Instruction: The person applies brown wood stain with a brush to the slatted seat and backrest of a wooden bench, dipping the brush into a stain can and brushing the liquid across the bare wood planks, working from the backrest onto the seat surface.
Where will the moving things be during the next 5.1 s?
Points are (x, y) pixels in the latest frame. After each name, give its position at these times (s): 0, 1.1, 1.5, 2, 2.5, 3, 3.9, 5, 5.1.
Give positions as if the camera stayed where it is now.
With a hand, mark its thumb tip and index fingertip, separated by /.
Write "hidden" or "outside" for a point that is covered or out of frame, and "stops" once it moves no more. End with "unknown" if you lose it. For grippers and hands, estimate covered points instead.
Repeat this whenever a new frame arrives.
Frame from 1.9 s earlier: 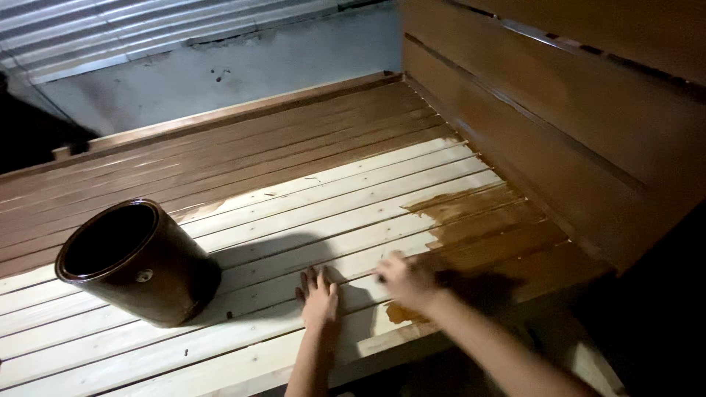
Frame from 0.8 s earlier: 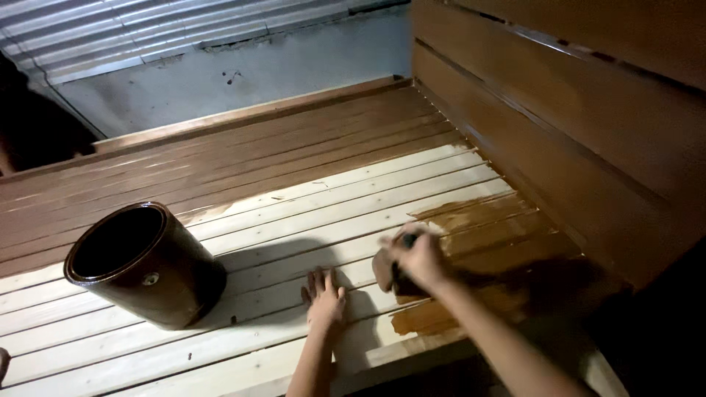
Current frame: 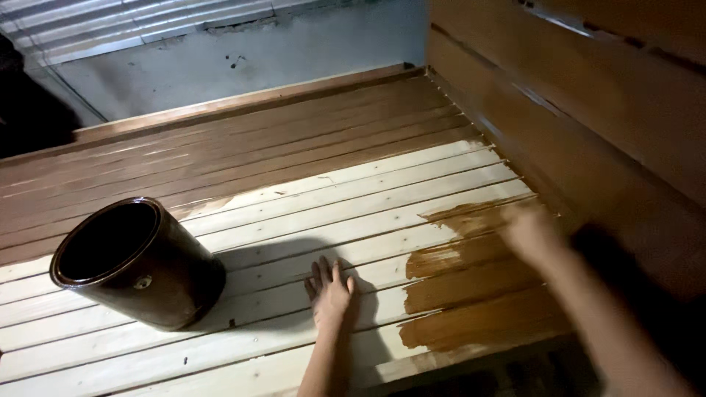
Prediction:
paintbrush with black and yellow handle: hidden (437, 254) (468, 241) (435, 259) (494, 236) (407, 256) (426, 255) (506, 244) (511, 246)
right hand: (505, 229)/(505, 223) (436, 253)/(438, 250) (476, 221)/(484, 224) (432, 252)/(434, 249) (489, 216)/(497, 219) (403, 237)/(411, 235) (435, 251)/(425, 249) (517, 240)/(524, 228) (516, 242)/(523, 235)

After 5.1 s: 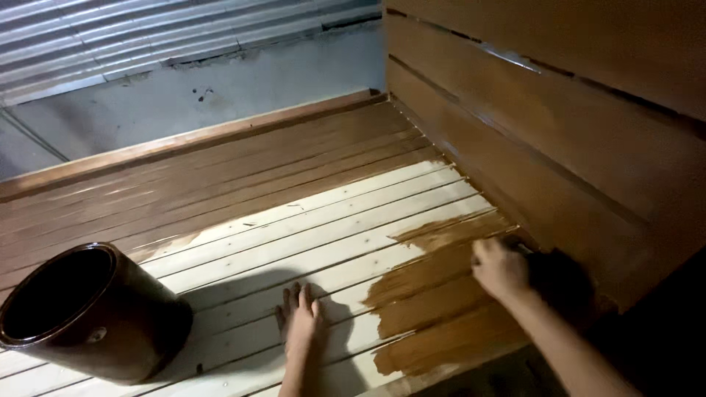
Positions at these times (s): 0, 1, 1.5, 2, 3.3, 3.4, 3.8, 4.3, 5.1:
paintbrush with black and yellow handle: (478, 259) (400, 296) (496, 230) (368, 286) (398, 237) (443, 223) (386, 254) (460, 223) (462, 221)
right hand: (482, 254)/(487, 247) (397, 291)/(400, 293) (496, 216)/(502, 215) (370, 278)/(367, 275) (400, 217)/(404, 217) (446, 202)/(453, 197) (392, 246)/(388, 238) (456, 204)/(463, 207) (463, 197)/(468, 196)

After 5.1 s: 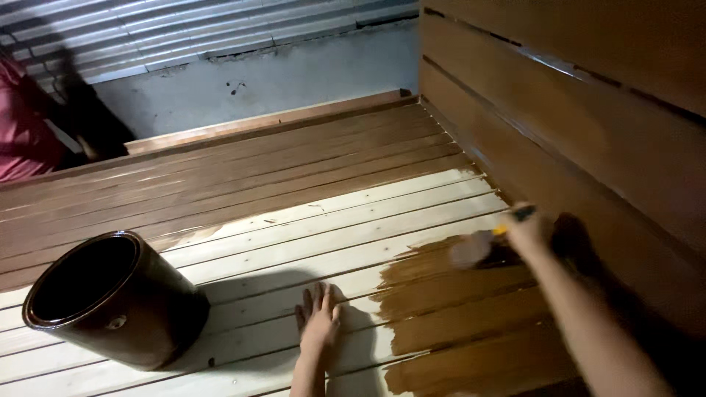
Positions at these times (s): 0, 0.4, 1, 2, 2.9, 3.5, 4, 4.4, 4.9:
paintbrush with black and yellow handle: (492, 236) (520, 211) hidden (415, 263) (490, 243) (543, 229) (394, 264) (548, 229) (377, 264)
right hand: (495, 211)/(501, 209) (510, 221)/(510, 214) (480, 245)/(479, 234) (421, 262)/(416, 256) (468, 243)/(471, 240) (532, 211)/(540, 211) (389, 257)/(394, 257) (532, 215)/(539, 213) (375, 246)/(380, 239)

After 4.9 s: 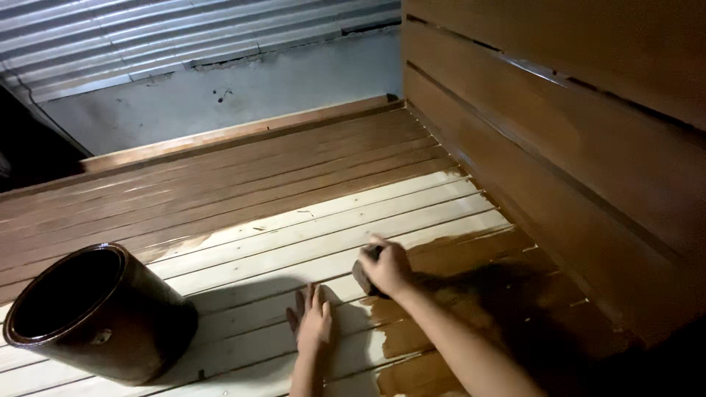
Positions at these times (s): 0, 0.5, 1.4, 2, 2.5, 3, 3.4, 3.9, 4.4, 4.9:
paintbrush with black and yellow handle: (367, 268) (515, 206) (385, 243) (516, 209) (471, 223) (493, 212) (517, 199) (521, 203) (537, 211) (488, 220)
right hand: (365, 249)/(370, 243) (497, 199)/(502, 190) (384, 226)/(391, 221) (502, 193)/(525, 177) (472, 218)/(477, 213) (494, 195)/(513, 180) (514, 190)/(537, 172) (516, 199)/(541, 182) (524, 202)/(560, 187) (477, 217)/(494, 209)

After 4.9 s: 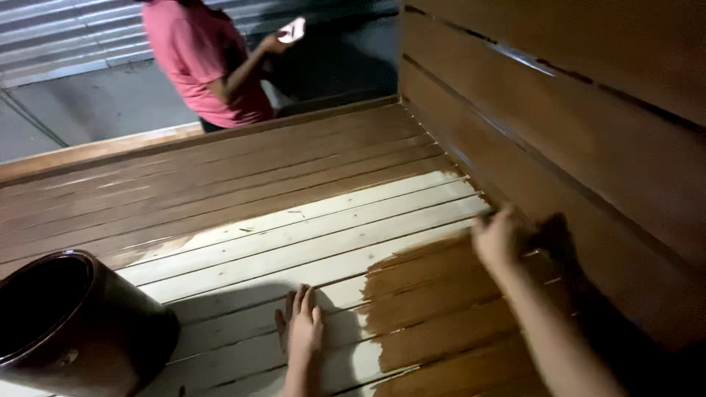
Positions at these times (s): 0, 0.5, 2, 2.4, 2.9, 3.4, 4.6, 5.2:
paintbrush with black and yellow handle: (484, 221) (438, 235) (456, 222) (451, 222) (445, 223) hidden (477, 208) (385, 230)
right hand: (473, 218)/(490, 209) (435, 225)/(442, 226) (459, 205)/(468, 207) (423, 225)/(421, 229) (448, 215)/(457, 211) (402, 224)/(404, 234) (471, 205)/(474, 201) (387, 219)/(395, 219)

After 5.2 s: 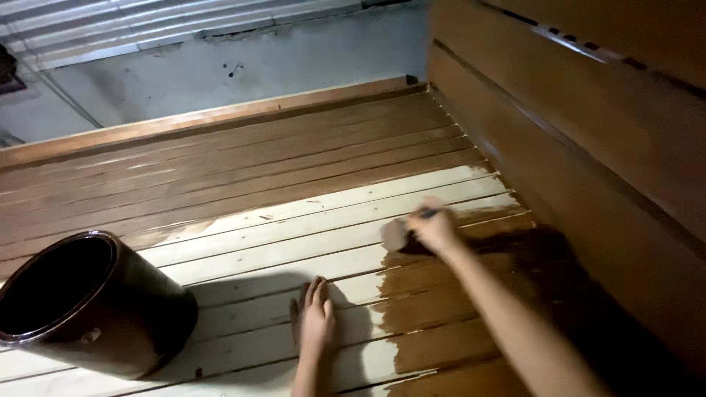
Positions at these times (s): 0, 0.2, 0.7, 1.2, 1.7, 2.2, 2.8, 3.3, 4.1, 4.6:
paintbrush with black and yellow handle: (408, 225) (497, 206) (391, 237) (491, 209) (402, 223) (520, 199) (498, 189) (376, 227) (433, 212) (527, 192)
left hand: (330, 298)/(323, 277) (331, 297)/(323, 275) (330, 296)/(323, 276) (331, 295)/(323, 274) (328, 300)/(322, 279) (327, 299)/(321, 278) (331, 303)/(321, 280) (335, 299)/(322, 274) (361, 295)/(341, 263) (358, 296)/(336, 267)
right hand: (410, 213)/(419, 214) (496, 195)/(507, 191) (400, 237)/(397, 228) (496, 192)/(503, 186) (402, 195)/(407, 197) (526, 171)/(534, 166) (480, 177)/(500, 177) (375, 215)/(386, 211) (434, 210)/(438, 199) (504, 178)/(516, 176)

